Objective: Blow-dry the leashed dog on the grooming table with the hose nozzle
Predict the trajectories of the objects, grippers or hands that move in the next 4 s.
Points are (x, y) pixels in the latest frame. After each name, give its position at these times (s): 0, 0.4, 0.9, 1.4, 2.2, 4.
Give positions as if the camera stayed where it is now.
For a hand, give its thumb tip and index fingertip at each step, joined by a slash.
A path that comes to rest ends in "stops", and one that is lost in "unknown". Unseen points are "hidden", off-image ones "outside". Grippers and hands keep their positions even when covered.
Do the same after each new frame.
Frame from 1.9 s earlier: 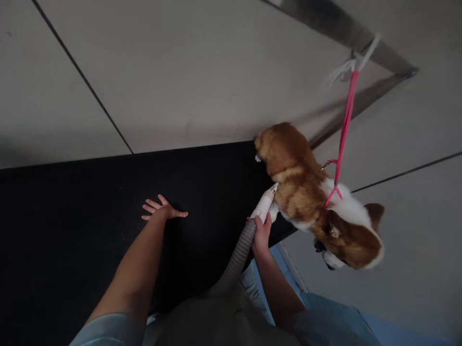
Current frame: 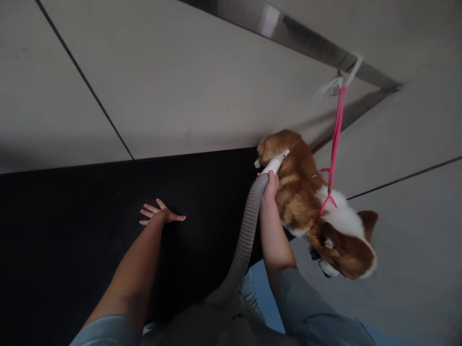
grey ribbed dryer hose with white nozzle: (266, 174) (273, 216) (272, 217) (272, 218) (283, 205) (257, 252)
right hand: (269, 168)/(268, 170) (276, 223)/(275, 215) unknown

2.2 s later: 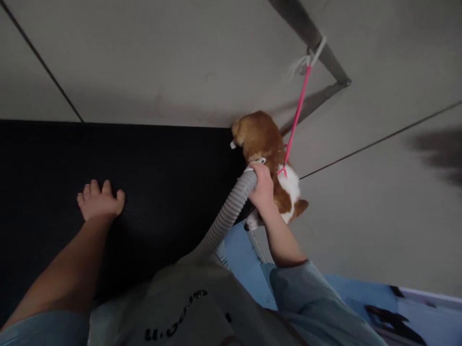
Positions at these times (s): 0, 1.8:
grey ribbed dryer hose with white nozzle: (251, 175) (226, 214)
left hand: (118, 191)/(106, 183) (153, 182)/(160, 181)
right hand: (240, 176)/(241, 163) (213, 221)/(221, 206)

